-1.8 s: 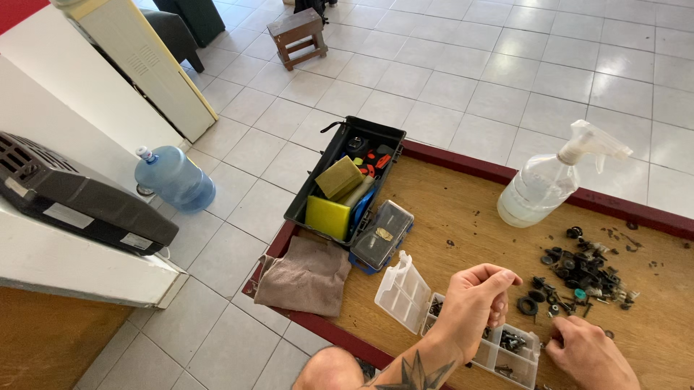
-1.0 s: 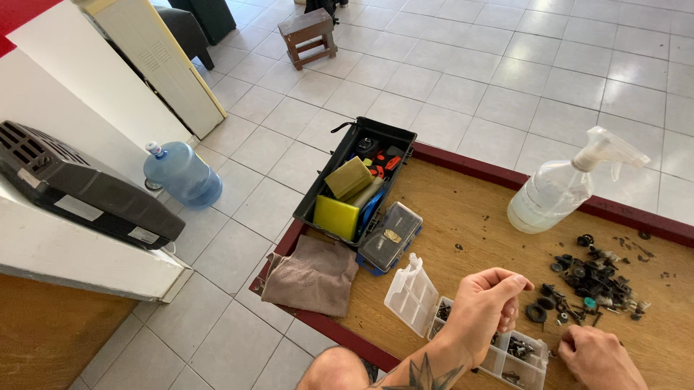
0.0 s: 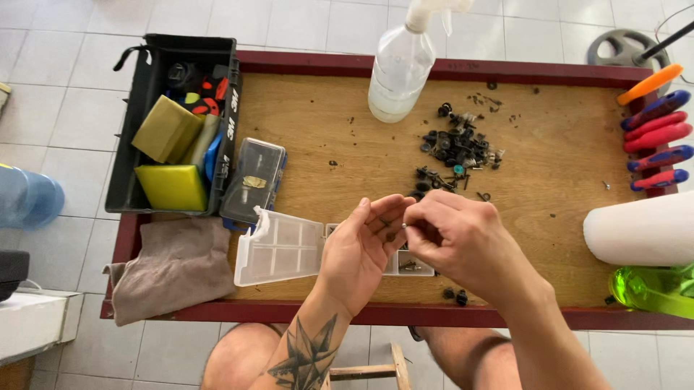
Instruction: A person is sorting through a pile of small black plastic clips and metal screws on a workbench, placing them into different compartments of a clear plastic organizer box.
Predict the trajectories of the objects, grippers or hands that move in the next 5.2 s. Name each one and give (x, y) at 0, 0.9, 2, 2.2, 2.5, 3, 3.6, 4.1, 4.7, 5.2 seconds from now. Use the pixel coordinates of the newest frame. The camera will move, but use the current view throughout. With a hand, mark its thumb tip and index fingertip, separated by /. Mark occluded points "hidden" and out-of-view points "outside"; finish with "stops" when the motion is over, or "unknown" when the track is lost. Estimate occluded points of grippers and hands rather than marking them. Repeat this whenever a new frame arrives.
handful of small screws and washers: (388, 232) (390, 228) (351, 205) (353, 206) (357, 210) (380, 220) (394, 235) (390, 230) (360, 213) (374, 218)
small silver screw: hidden hidden (422, 231) (429, 232) (449, 258) stops
thin metal screw: hidden hidden (345, 199) (346, 200) (350, 204) (380, 213) (395, 217) (407, 221) (416, 233) hidden
left hand: (365, 204)/(399, 201) (370, 208)/(396, 191) (336, 193)/(357, 178) (333, 191)/(358, 179) (341, 203)/(359, 179) (350, 192)/(396, 190) (379, 206)/(414, 207) (373, 200)/(407, 200) (345, 206)/(360, 183) (355, 208)/(378, 183)
right hand: (409, 228)/(404, 230) (419, 206)/(401, 208) (425, 238)/(433, 246) (427, 242)/(436, 251) (419, 233)/(424, 232) (422, 216)/(467, 244) (410, 223)/(401, 217) (417, 218)/(415, 220) (417, 238)/(423, 240) (415, 213)/(420, 202)

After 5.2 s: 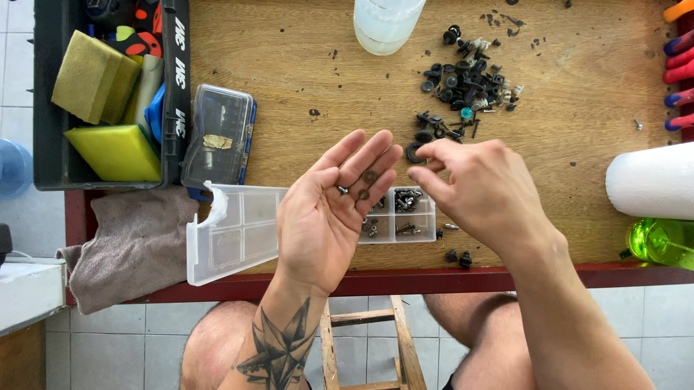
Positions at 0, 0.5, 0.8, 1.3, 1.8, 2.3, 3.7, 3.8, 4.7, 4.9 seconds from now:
handful of small screws and washers: (361, 186) (359, 195) hidden hidden hidden (387, 195) hidden hidden hidden (348, 182)
left hand: (337, 176)/(364, 141) (325, 155)/(398, 154) (326, 154)/(377, 169) (359, 155)/(407, 164) (364, 154)/(409, 158) (379, 193)/(385, 143) (282, 157)/(379, 136) (287, 157)/(381, 140) (295, 131)/(364, 131) (290, 127)/(349, 125)
right hand: (412, 176)/(417, 160) (366, 195)/(357, 185) (349, 200)/(341, 191) (376, 194)/(374, 191) (379, 194)/(380, 192) (386, 190)/(384, 202) (369, 199)/(360, 190) (362, 202)/(359, 199) (345, 182)/(345, 182) (356, 170)/(362, 167)

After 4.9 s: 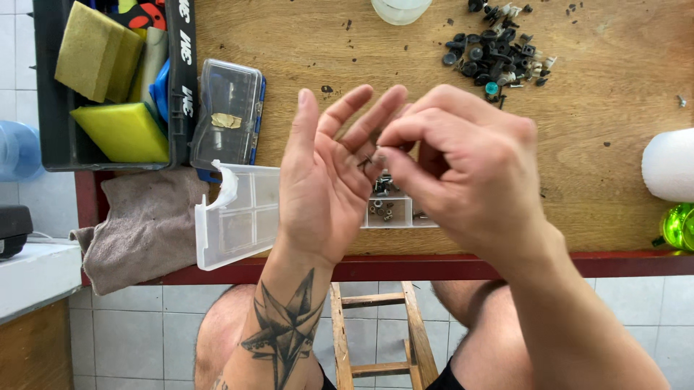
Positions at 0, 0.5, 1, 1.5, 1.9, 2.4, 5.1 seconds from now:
handful of small screws and washers: (367, 161) (349, 133) (344, 137) (361, 142) (357, 129) hidden hidden
left hand: (305, 100)/(368, 99) (280, 92)/(340, 85) (290, 103)/(337, 81) (294, 100)/(358, 88) (346, 129)/(349, 83) (329, 119)/(320, 75) unknown
right hand: (377, 147)/(383, 144) (348, 212)/(369, 213) (349, 201)/(364, 195) (373, 163)/(360, 149) (374, 168)/(368, 162) (362, 200)/(372, 192) (588, 342)/(546, 304)

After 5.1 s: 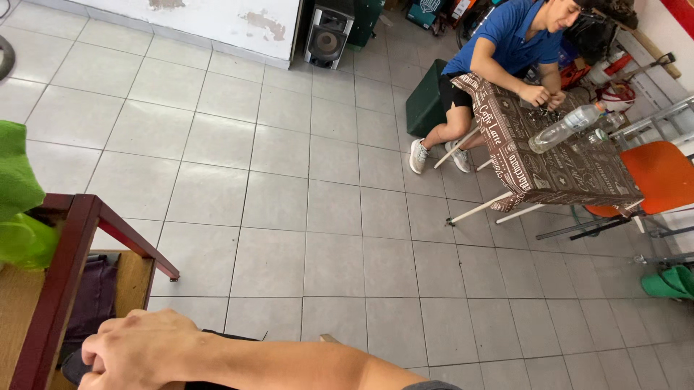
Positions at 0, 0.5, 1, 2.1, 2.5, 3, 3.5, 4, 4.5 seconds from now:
right hand: (84, 383)/(94, 377) outside outside outside outside outside outside outside outside

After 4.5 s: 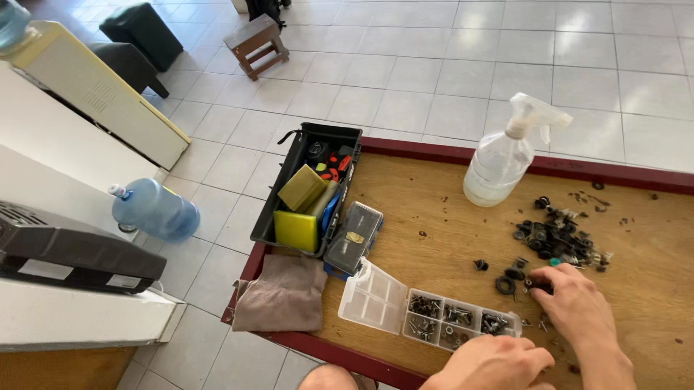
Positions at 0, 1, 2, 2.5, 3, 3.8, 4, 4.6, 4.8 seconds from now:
handful of dark screws: hidden hidden hidden hidden hidden hidden (464, 308) (469, 296) (467, 293)
left hand: (551, 386)/(534, 376) (546, 353)/(538, 331) (536, 349)/(519, 338) (535, 348)/(524, 332) (534, 344)/(523, 329) (460, 259)/(495, 266) (452, 262)/(496, 268) (406, 243)/(496, 249) (400, 244)/(488, 245)
right hand: (536, 294)/(532, 283) (551, 295)/(551, 292) (544, 295)/(542, 297) (548, 296)/(549, 298) (552, 294)/(554, 296) (500, 304)/(500, 303) (469, 310)/(466, 303) (517, 291)/(513, 278) (506, 311)/(508, 304)

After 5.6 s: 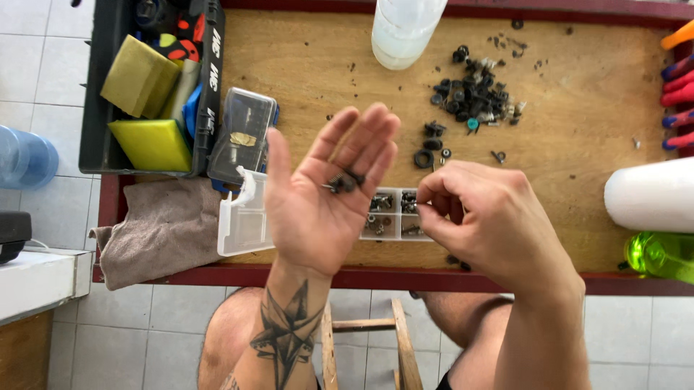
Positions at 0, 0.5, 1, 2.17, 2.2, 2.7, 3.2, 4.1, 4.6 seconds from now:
handful of dark screws: (343, 183) (312, 176) (318, 182) (360, 191) (359, 190) (328, 177) (359, 195) (394, 195) hidden
left hand: (265, 136)/(356, 118) (223, 130)/(315, 101) (252, 129)/(328, 111) (306, 137)/(381, 134) (306, 136)/(379, 134) (277, 132)/(335, 125) (280, 137)/(378, 125) (401, 166)/(419, 155) (425, 193)/(432, 181)
right hand: (423, 209)/(427, 215) (416, 221)/(420, 232) (362, 200)/(370, 205) (378, 196)/(372, 191) (379, 196)/(373, 191) (368, 209)/(373, 208) (416, 178)/(408, 165) (447, 214)/(443, 201) (443, 192)/(436, 179)

